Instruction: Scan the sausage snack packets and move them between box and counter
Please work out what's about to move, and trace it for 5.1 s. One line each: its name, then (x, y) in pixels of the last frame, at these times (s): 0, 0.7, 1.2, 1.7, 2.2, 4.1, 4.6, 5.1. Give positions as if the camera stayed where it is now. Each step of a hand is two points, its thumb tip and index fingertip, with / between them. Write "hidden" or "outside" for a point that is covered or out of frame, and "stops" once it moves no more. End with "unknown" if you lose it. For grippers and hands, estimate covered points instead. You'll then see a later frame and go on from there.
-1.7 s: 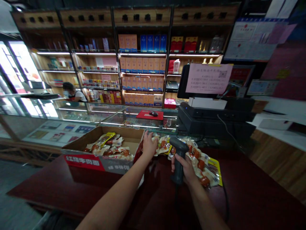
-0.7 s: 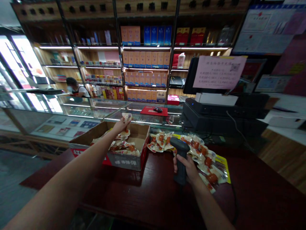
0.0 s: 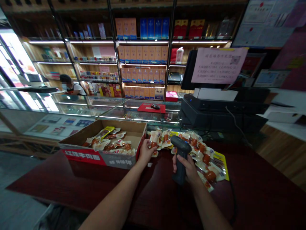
dark gray handheld barcode scanner: (181, 157) (177, 161) (177, 161) (181, 159) (190, 150) (179, 159) (182, 160) (170, 165)
cream sausage snack packet: (153, 142) (153, 144) (154, 145) (153, 140) (161, 134) (158, 137) hidden hidden
yellow snack packet: (102, 134) (102, 134) (102, 134) (102, 134) (102, 134) hidden (152, 132) (151, 135)
left hand: (158, 147)/(152, 142) (151, 147)/(151, 143) (151, 147)/(151, 144) (158, 143)/(154, 136) (163, 136)/(161, 132) unknown
right hand: (177, 155)/(175, 152) (173, 160)/(171, 156) (172, 159)/(171, 156) (177, 154)/(174, 151) (186, 145)/(183, 147) (175, 156)/(172, 153) (178, 157)/(175, 153) (166, 165)/(163, 161)

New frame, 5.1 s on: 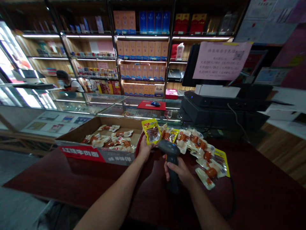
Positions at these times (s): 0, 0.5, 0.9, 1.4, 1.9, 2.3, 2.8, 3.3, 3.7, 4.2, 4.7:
dark gray handheld barcode scanner: (171, 162) (172, 162) (172, 162) (182, 158) (198, 150) (194, 154) (179, 154) (180, 157) stops
yellow snack packet: (152, 132) (152, 132) (152, 132) (159, 133) (179, 132) stops
cream sausage snack packet: hidden hidden hidden hidden hidden (124, 134) (124, 134) (122, 127) (120, 121) (145, 123) hidden
left hand: (155, 143)/(150, 133) (157, 143)/(151, 133) (155, 143)/(150, 134) (159, 139)/(156, 134) (176, 135)/(175, 130) (173, 132)/(171, 130) (122, 132)/(124, 129) unknown
right hand: (167, 162)/(164, 158) (167, 163)/(165, 161) (168, 162)/(165, 158) (178, 153)/(174, 150) (195, 146)/(191, 145) (190, 150)/(186, 149) (176, 151)/(172, 148) (176, 154)/(173, 149) stops

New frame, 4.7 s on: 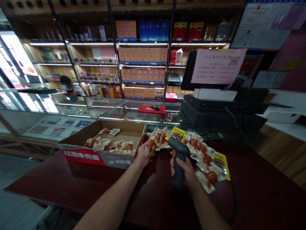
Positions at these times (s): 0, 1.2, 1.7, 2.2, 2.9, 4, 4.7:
dark gray handheld barcode scanner: (179, 160) (175, 162) (174, 163) (174, 162) (192, 151) (187, 155) (178, 160)
cream sausage snack packet: hidden (151, 148) (151, 149) (151, 148) (162, 131) (167, 133) (167, 133)
right hand: (176, 158)/(172, 153) (170, 161)/(169, 157) (169, 161)/(168, 160) (170, 161)/(167, 157) (188, 145)/(185, 145) (183, 151)/(181, 149) (175, 156)/(173, 153)

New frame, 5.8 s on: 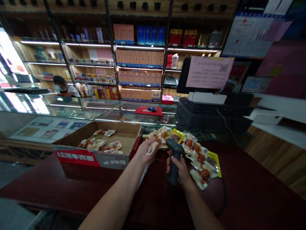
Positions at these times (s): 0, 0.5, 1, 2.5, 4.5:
dark gray handheld barcode scanner: (175, 159) (172, 161) (167, 165) (183, 151) (176, 158)
cream sausage snack packet: (153, 146) (143, 141) (139, 137) (157, 131) (166, 133)
left hand: (156, 138)/(157, 134) (147, 141)/(145, 136) (142, 136)/(141, 131) (159, 134)/(159, 133) unknown
right hand: (172, 156)/(170, 153) (169, 159)/(166, 154) (163, 164)/(161, 160) (179, 147)/(177, 147) (173, 154)/(170, 151)

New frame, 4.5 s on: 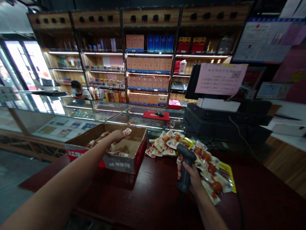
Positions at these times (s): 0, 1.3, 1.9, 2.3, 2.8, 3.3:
dark gray handheld barcode scanner: (186, 165) (179, 170) (179, 170) (179, 169) (185, 167) (213, 162)
cream sausage snack packet: hidden (155, 152) (157, 152) (156, 153) (162, 150) (186, 140)
right hand: (182, 161)/(179, 158) (175, 168)/(173, 164) (174, 168)/(173, 166) (175, 168)/(172, 163) (181, 161)/(178, 159) (207, 154)/(205, 155)

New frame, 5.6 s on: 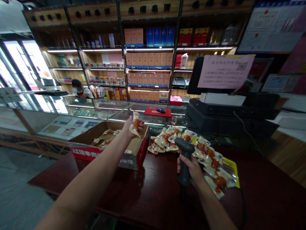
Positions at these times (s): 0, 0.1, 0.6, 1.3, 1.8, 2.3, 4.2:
dark gray handheld barcode scanner: (185, 159) (186, 159) (183, 162) (180, 166) (180, 165) (202, 155) (183, 160)
cream sausage snack packet: hidden (145, 131) (156, 151) (158, 154) (158, 155) (171, 138) (171, 170)
cream sausage snack packet: hidden hidden hidden hidden hidden (117, 142) (124, 129)
right hand: (180, 155)/(179, 152) (180, 154)/(179, 152) (178, 159)/(176, 155) (175, 163)/(174, 161) (175, 162)/(174, 158) (197, 149)/(195, 151) (178, 155)/(178, 153)

